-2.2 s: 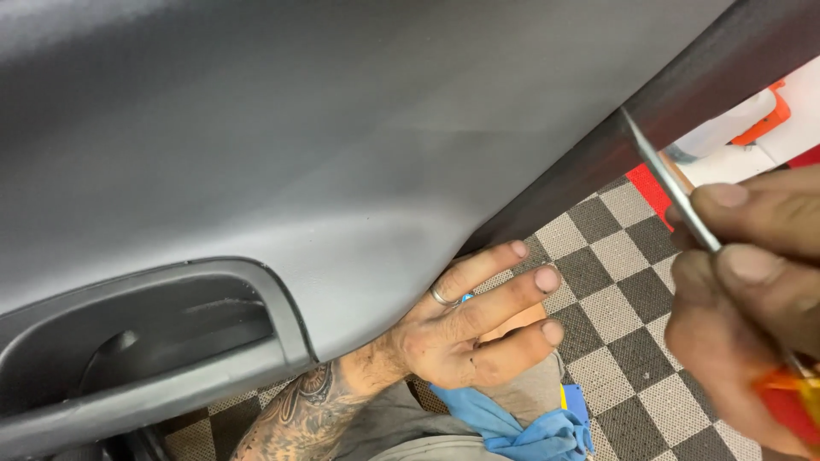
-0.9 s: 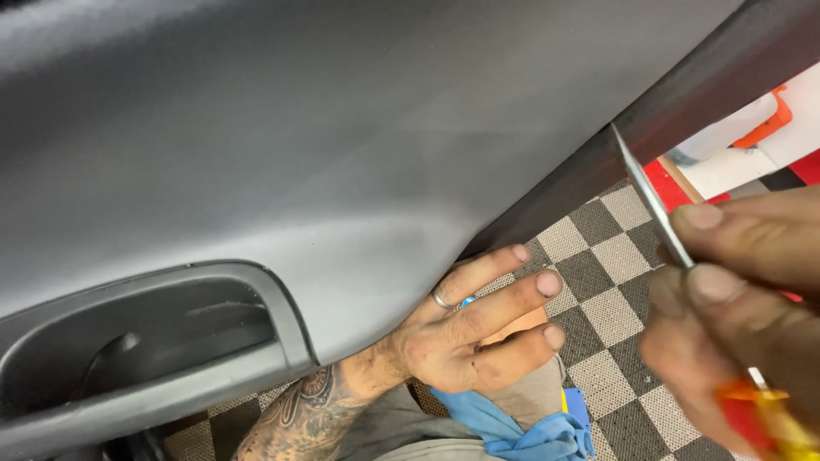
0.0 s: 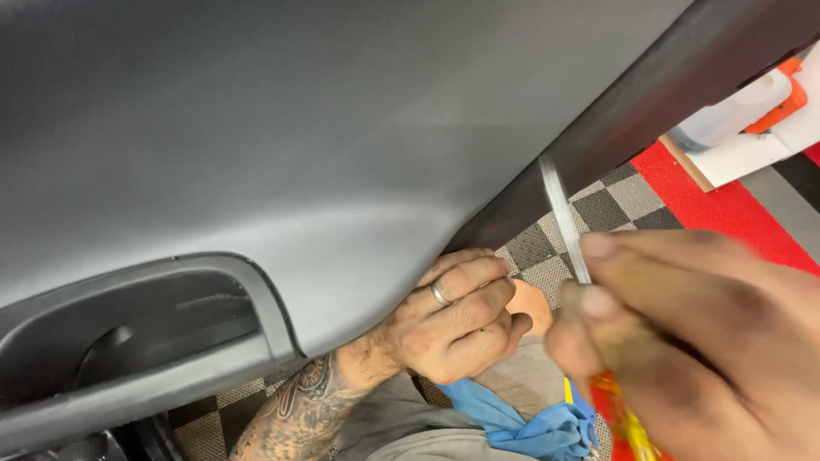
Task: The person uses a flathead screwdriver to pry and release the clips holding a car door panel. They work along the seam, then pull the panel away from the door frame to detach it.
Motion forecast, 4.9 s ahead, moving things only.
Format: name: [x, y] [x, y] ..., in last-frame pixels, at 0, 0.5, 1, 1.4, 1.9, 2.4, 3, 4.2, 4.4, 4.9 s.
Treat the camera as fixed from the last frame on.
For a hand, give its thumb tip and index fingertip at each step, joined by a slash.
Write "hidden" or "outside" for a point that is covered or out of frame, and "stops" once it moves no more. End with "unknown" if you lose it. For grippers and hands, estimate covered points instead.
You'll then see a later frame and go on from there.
flathead screwdriver with red and yellow handle: [600, 343] [560, 335] [550, 341] [586, 348] [591, 371] [616, 371] [679, 343] [726, 328] [735, 325] [654, 352]
left hand: [532, 320]/[493, 320] [526, 319]/[511, 318] [513, 334]/[516, 299] [521, 320]/[522, 287] [534, 321]/[515, 325] [539, 322]/[503, 332] [528, 318]/[492, 333] [529, 319]/[491, 332] [527, 318]/[490, 331] [531, 320]/[498, 328]
right hand: [539, 300]/[569, 309] [560, 286]/[570, 300] [557, 311]/[557, 341] [559, 317]/[593, 342] [561, 325]/[609, 353] [566, 310]/[622, 375] [613, 315]/[673, 336] unknown

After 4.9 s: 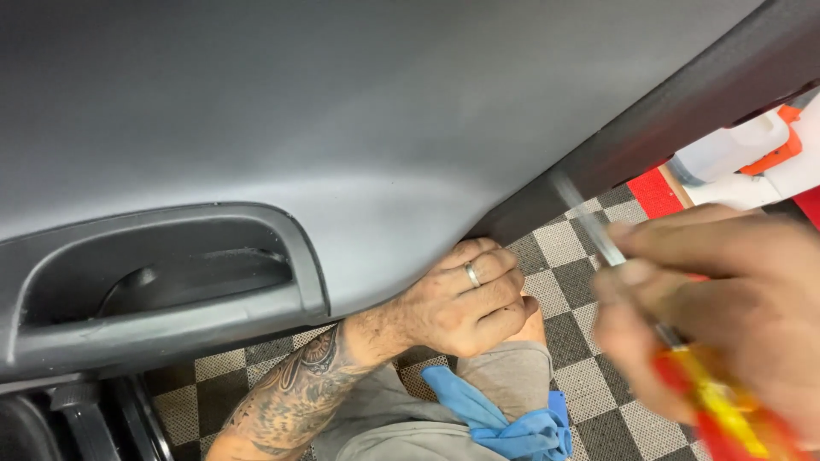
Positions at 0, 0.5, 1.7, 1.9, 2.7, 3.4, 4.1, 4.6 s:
flathead screwdriver with red and yellow handle: [664, 328] [673, 325] [619, 337] [647, 335] [770, 310] [741, 323] [797, 306] [709, 313]
left hand: [542, 299]/[507, 306] [545, 298]/[507, 306] [537, 302]/[553, 286] [540, 302]/[554, 284] [540, 302]/[553, 289] [541, 297]/[546, 291] stops
right hand: [614, 291]/[638, 276] [596, 307]/[609, 270] [615, 285]/[585, 273] [644, 280]/[638, 235] [755, 263]/[701, 205] [707, 250]/[715, 230] [771, 211]/[801, 163] [715, 253]/[709, 206]

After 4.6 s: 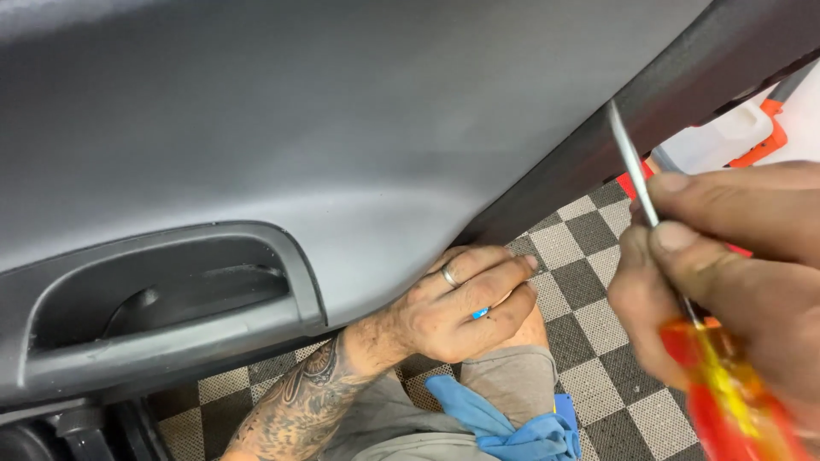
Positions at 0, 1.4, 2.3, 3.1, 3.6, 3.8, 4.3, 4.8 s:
flathead screwdriver with red and yellow handle: [685, 302] [644, 306] [686, 290] [600, 320] [652, 308] [620, 320] [679, 312] [708, 311]
left hand: [522, 292]/[527, 291] [532, 294]/[516, 299] stops
right hand: [686, 244]/[678, 201] [649, 257]/[636, 220] [669, 220]/[677, 167] [603, 266]/[584, 226] [617, 277]/[601, 253] [628, 277]/[605, 263] [670, 238]/[628, 241] [709, 231]/[673, 174]

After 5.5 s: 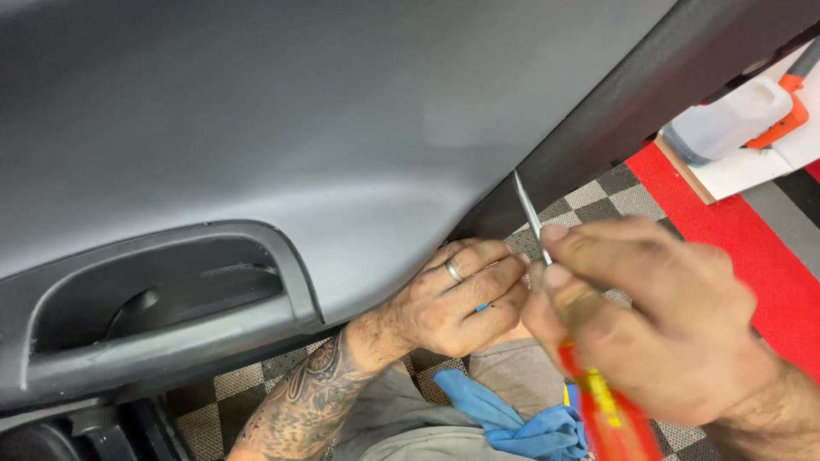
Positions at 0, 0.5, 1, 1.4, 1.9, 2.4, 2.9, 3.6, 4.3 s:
flathead screwdriver with red and yellow handle: [573, 333] [526, 343] [599, 363] [517, 355] [509, 353] [527, 360] [552, 352] [633, 410] [662, 401]
left hand: [520, 292]/[521, 289] [515, 313]/[515, 278] [529, 307]/[512, 297] [494, 335]/[486, 287] [498, 396]/[478, 279] [509, 387]/[488, 290] [516, 380]/[501, 283] [501, 352]/[488, 292] [357, 358]/[345, 338]
right hand: [560, 276]/[570, 284] [520, 303]/[518, 289] [564, 294]/[581, 300] [505, 289]/[512, 296] [511, 291]/[515, 294] [518, 295]/[525, 297] [545, 287]/[549, 255] [557, 353]/[575, 354] [616, 383]/[636, 390]

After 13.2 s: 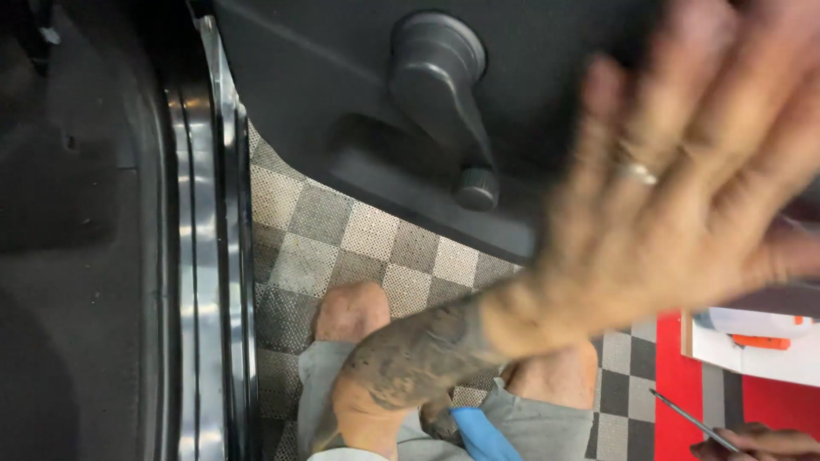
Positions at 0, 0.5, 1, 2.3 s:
left hand: outside/[816, 82] [792, 223]/[766, 66] [774, 159]/[771, 81] outside

